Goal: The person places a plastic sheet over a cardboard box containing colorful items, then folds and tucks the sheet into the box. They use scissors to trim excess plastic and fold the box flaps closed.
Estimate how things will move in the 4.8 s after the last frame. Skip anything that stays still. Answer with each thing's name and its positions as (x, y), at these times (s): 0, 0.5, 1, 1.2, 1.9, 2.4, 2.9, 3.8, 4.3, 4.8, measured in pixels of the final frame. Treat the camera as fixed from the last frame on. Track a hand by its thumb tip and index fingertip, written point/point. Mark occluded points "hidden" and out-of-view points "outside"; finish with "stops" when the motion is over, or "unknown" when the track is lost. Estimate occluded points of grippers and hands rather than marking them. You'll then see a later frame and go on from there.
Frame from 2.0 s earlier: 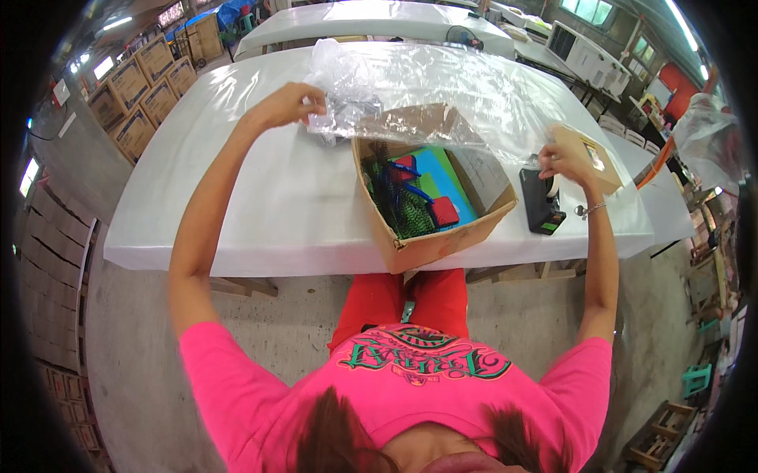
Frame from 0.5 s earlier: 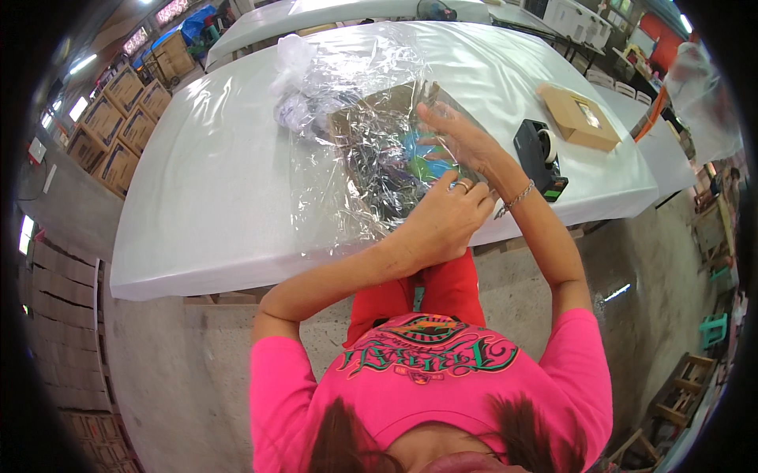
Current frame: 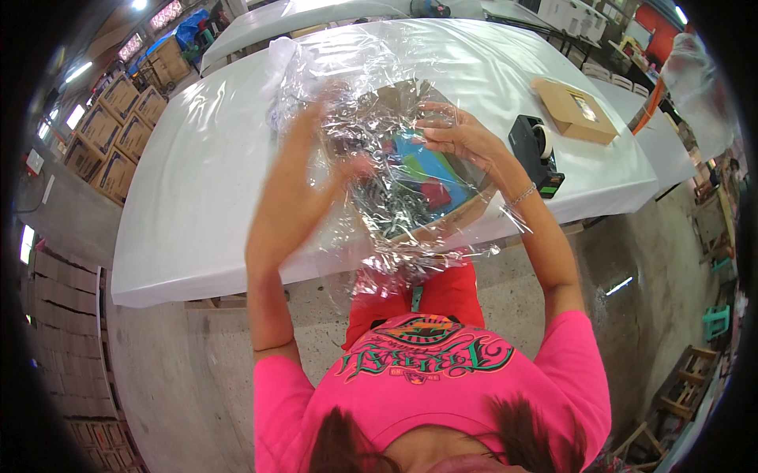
clear plastic sheet: (385, 171) (383, 178) (380, 193) (379, 190) (374, 175) (371, 174) (345, 178) (320, 161) (312, 161) (342, 142)
left hand: (368, 171)/(332, 101) (294, 154)/(281, 148) (289, 152)/(278, 143) (279, 146)/(276, 140) (249, 95)/(270, 108) (247, 83)/(261, 85) (224, 78)/(236, 76) (232, 10)/(247, 13) (274, 12)/(274, 9) (287, 123)/(259, 86)
right hand: (427, 130)/(421, 107) (437, 120)/(428, 120) (427, 119)/(428, 124) (433, 109)/(431, 119) (452, 100)/(446, 110) (451, 112)/(450, 120) (437, 137)/(434, 128) (388, 8)/outside (286, 14)/outside outside

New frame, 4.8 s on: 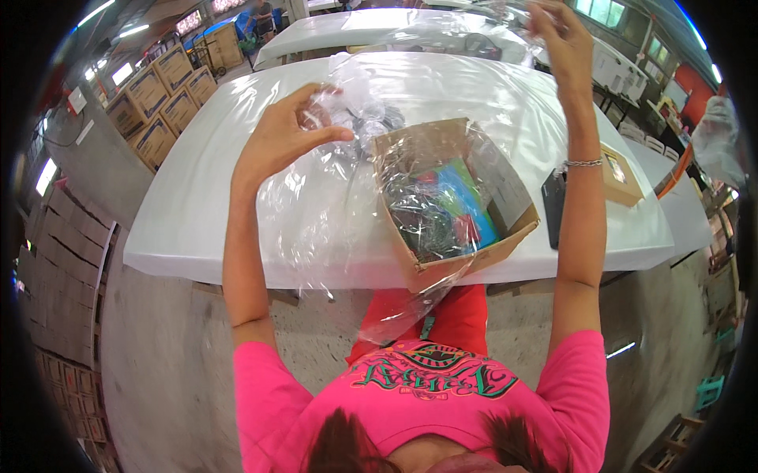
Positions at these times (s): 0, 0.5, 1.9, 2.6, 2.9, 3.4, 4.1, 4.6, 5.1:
clear plastic sheet: (397, 166) (409, 140) (390, 105) (399, 134) (391, 132) (387, 125) (418, 103) (457, 132) (443, 173)
left hand: (352, 136)/(328, 96) (259, 97)/(265, 103) (199, 23)/(197, 26) (188, 40)/(197, 42) (199, 36)/(205, 44) (200, 35)/(204, 39) (213, 57)/(201, 64) (384, 3)/outside outside
right hand: (528, 11)/(528, 5) (581, 59)/(575, 55) (548, 59)/(539, 60) (559, 71)/(542, 60) (543, 82)/(544, 63) (551, 73)/(543, 72) (582, 41)/(573, 38) (602, 26)/(594, 26) (619, 101)/(586, 92)

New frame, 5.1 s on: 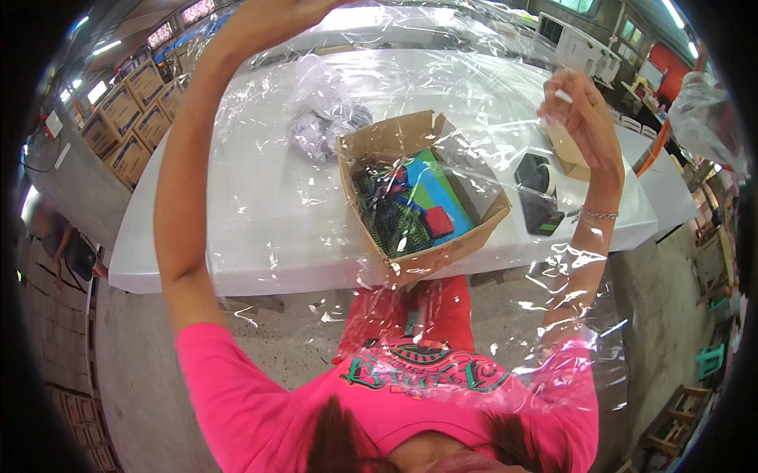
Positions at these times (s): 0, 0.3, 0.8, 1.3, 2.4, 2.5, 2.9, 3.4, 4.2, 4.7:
clear plastic sheet: (409, 166) (420, 165) (416, 128) (331, 66) (331, 79) (303, 70) (336, 83) (361, 101) (359, 117) (359, 98)
left hand: outside outside outside outside (380, 15)/outside (367, 20)/(383, 4) (376, 26)/(411, 31) (395, 62)/(420, 55) (324, 7)/outside outside
right hand: (589, 81)/(554, 75) (580, 78)/(514, 55) (528, 92)/(468, 88) (491, 148)/(478, 92) (474, 76)/(409, 78) (450, 64)/(398, 78) (451, 50)/(418, 64) (424, 78)/(415, 74) (464, 85)/(464, 91) (473, 71)/(450, 77)

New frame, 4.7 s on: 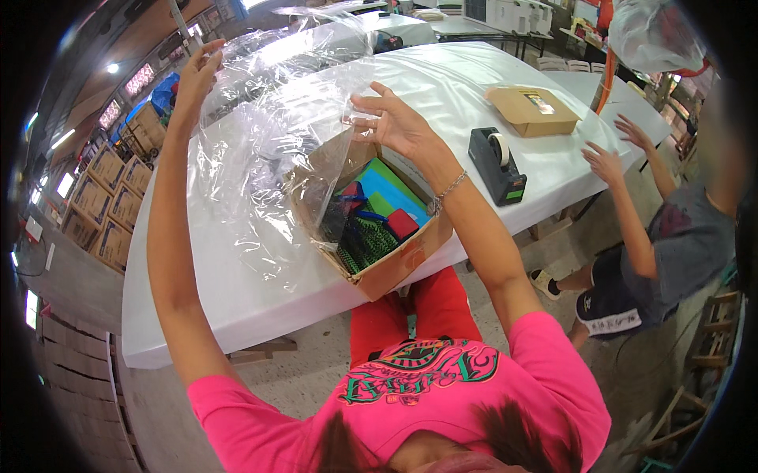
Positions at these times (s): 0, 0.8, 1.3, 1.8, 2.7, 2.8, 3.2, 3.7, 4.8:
clear plastic sheet: (284, 136) (192, 116) (215, 80) (211, 84) (252, 102) (278, 136) (296, 137) (291, 131) (236, 49)
left hand: (219, 53)/(221, 41) (216, 63)/(217, 50) (261, 118)/(260, 95) (258, 60)/(255, 47) (248, 52)/(256, 29) (250, 46)/(261, 24) (270, 67)/(289, 40) (228, 93)/(237, 53) (333, 98)/(309, 58)
right hand: (376, 73)/(364, 85) (365, 112)/(364, 98) (206, 236)/(152, 249) (323, 29)/(325, 0) (292, 153)/(277, 136) (322, 203)/(299, 190) (345, 7)/outside outside (324, 20)/(309, 17)

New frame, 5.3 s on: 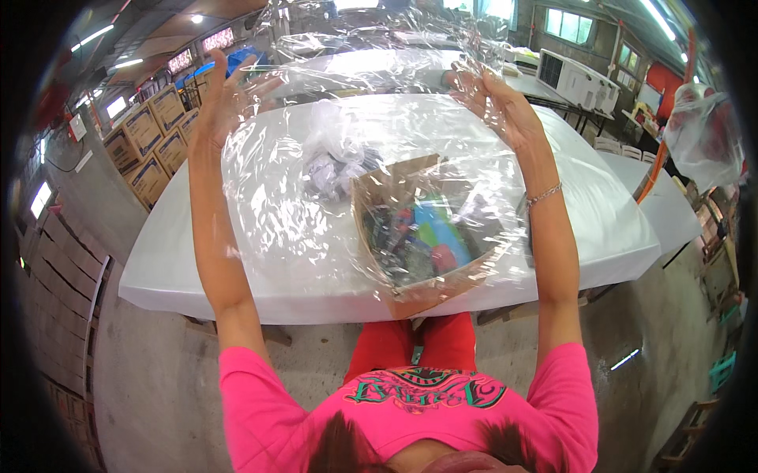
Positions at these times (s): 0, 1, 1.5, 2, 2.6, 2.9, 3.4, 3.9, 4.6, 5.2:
clear plastic sheet: (373, 142) (393, 131) (394, 129) (376, 131) (378, 129) (386, 134) (386, 133) (376, 133) (409, 81) (331, 129)
left hand: (214, 55)/(255, 60) (306, 102)/(308, 109) (298, 111)/(298, 115) (273, 114)/(270, 110) (273, 94)/(272, 85) (296, 93)/(273, 59) (311, 114)/(276, 57) (303, 119)/(265, 59) (298, 105)/(297, 96) (309, 95)/(311, 72)
right hand: (488, 70)/(467, 63) (500, 89)/(479, 80) (494, 111)/(497, 98) (470, 146)/(466, 114) (481, 115)/(477, 109) (496, 102)/(477, 96) (530, 109)/(487, 103) (477, 146)/(466, 134) (491, 98)/(487, 89) (408, 190)/(418, 144)

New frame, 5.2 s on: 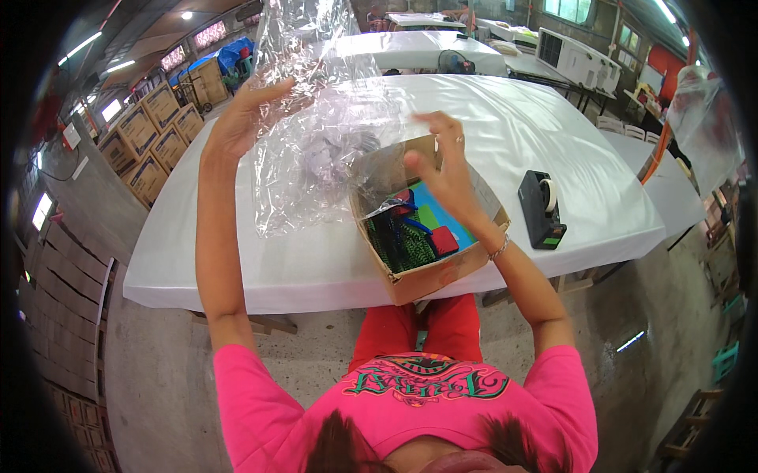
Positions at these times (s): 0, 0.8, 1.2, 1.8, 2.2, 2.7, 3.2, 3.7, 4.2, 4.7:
clear plastic sheet: (320, 112) (363, 144) (361, 144) (370, 149) (388, 188) (386, 127) (393, 125) (397, 144) (410, 153) (415, 175)
left hand: (294, 80)/(297, 57) (309, 141)/(314, 131) (308, 138)/(313, 126) (317, 151)/(323, 132) (307, 156)/(321, 142) (277, 126)/(355, 121) (345, 118)/(375, 117) (362, 142)/(358, 118) (388, 157)/(390, 143) (374, 162)/(382, 147)
right hand: (402, 171)/(412, 123) (428, 139)/(415, 119) (431, 135)/(421, 115) (433, 146)/(423, 125) (451, 148)/(447, 142) (447, 147)/(447, 132) (464, 138)/(465, 134) (479, 131)/(464, 116) (447, 147)/(443, 132) (460, 157)/(450, 139)

